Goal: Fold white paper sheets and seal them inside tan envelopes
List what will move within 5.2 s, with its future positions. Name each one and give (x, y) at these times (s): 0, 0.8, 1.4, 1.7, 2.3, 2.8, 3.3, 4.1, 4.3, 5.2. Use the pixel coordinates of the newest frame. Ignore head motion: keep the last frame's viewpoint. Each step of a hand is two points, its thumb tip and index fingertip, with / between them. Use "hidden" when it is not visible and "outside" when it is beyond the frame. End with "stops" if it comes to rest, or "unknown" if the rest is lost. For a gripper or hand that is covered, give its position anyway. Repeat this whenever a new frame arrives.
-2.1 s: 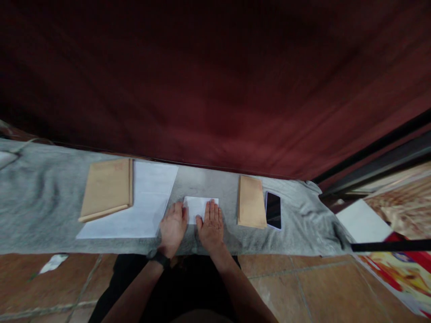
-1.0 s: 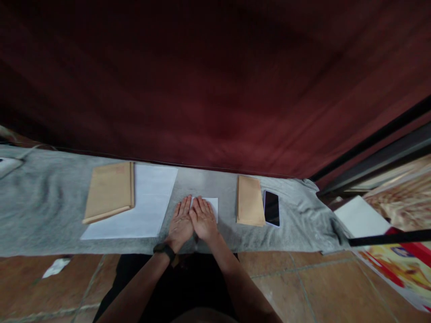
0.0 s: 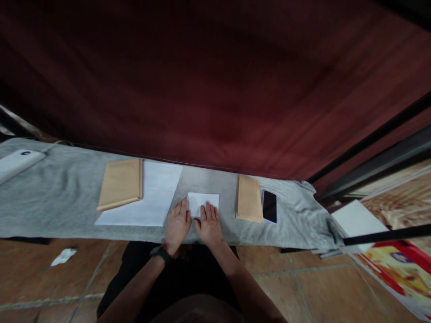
folded white paper sheet: (203, 205) (208, 192) (201, 206) stops
left hand: (189, 212)/(187, 199) (194, 196)/(191, 191) (188, 207)/(186, 190) (191, 204)/(190, 192) (199, 210)/(192, 197) (195, 212)/(194, 199) (198, 215)/(191, 201) (202, 215)/(199, 202) (209, 213)/(206, 201) (211, 212)/(209, 200)
right hand: (194, 220)/(201, 207) (215, 194)/(207, 191) (207, 211)/(206, 201) (202, 212)/(204, 200) (212, 208)/(215, 197) (197, 210)/(197, 198) (215, 200)/(214, 192) (203, 216)/(202, 204) (206, 216)/(205, 202) (216, 212)/(218, 200)

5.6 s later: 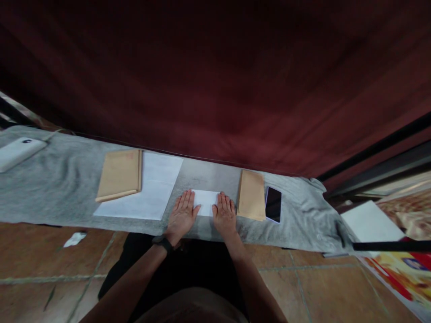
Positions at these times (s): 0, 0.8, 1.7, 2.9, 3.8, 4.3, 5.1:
folded white paper sheet: (205, 203) (203, 203) (203, 203) (202, 203) (196, 199) (194, 204) (200, 201)
left hand: (198, 207)/(194, 193) (193, 210)/(188, 195) (194, 210)/(189, 195) (201, 216)/(202, 201) (183, 199)/(185, 204) (200, 219)/(207, 208) (197, 209)/(200, 195)
right hand: (216, 207)/(219, 195) (215, 207)/(220, 196) (217, 206)/(215, 205) (214, 204)/(214, 204) (208, 206)/(209, 210) (212, 202)/(210, 201) (199, 204)/(198, 194)

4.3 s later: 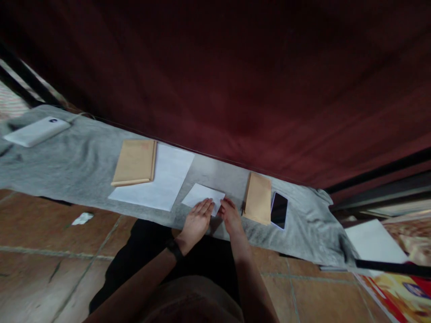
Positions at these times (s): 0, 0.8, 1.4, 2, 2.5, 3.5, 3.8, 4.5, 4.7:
folded white paper sheet: (203, 199) (209, 197) (208, 199) (208, 198) (219, 191) (209, 203) (208, 203) (218, 191) (217, 195)
left hand: (208, 215)/(216, 205) (205, 205)/(209, 191) (201, 205)/(198, 190) (196, 197)/(192, 187) (208, 196)/(204, 186) (196, 198)/(199, 193) (196, 196)/(198, 196) (203, 190)/(201, 186) (203, 196)/(201, 187)
right hand: (221, 200)/(219, 198) (208, 200)/(207, 191) (216, 206)/(221, 194) (212, 208)/(219, 195) (225, 192)/(221, 185) (218, 204)/(224, 192) (216, 205)/(223, 194) unknown

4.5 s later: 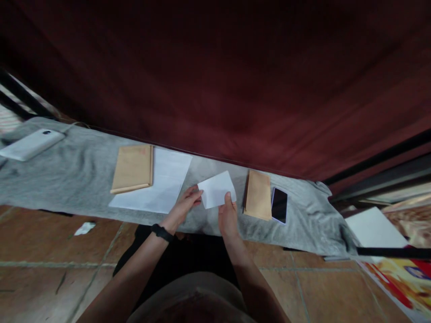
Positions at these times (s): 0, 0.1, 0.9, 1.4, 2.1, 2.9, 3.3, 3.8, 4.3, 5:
folded white paper sheet: (217, 190) (217, 195) (213, 201) stops
left hand: (202, 191)/(200, 187) (203, 196)/(200, 187) (215, 208)/(215, 195) (213, 209)/(211, 194) (209, 210)/(212, 194) (210, 207)/(210, 194) (212, 209)/(216, 196) (210, 210)/(215, 196) (209, 207)/(209, 193) (208, 206)/(205, 191)

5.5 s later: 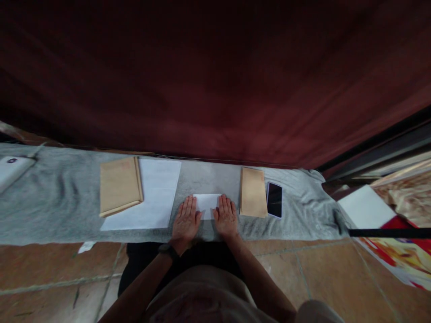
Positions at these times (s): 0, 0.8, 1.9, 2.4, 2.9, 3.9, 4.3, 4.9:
tan envelope: (119, 185) (119, 185) (118, 184) (106, 191) (157, 200) (153, 200) (153, 201) (149, 199)
left hand: (199, 214)/(196, 199) (198, 220)/(198, 204) (121, 202)/(104, 202) (103, 208)/(93, 209) (176, 214)/(168, 217) (176, 215)/(176, 213) (176, 217)/(173, 190) (178, 211)/(176, 194)
right hand: (215, 210)/(220, 198) (207, 216)/(208, 203) (207, 217)/(209, 203) (207, 215)/(210, 202) (208, 215)/(210, 202) (182, 198)/(181, 200) (180, 203)/(180, 203) (209, 212)/(210, 200)

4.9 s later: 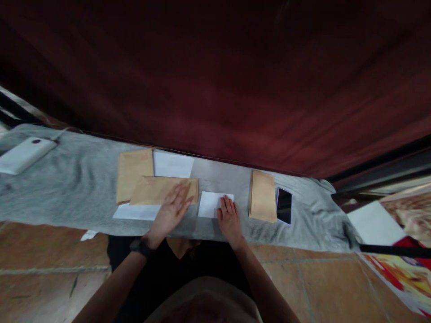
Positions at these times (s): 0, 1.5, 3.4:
left hand: (190, 206)/(189, 189) (218, 219)/(215, 203) (189, 210)/(186, 183)
right hand: (219, 211)/(220, 199) (222, 210)/(225, 197) (201, 193)/(201, 196)

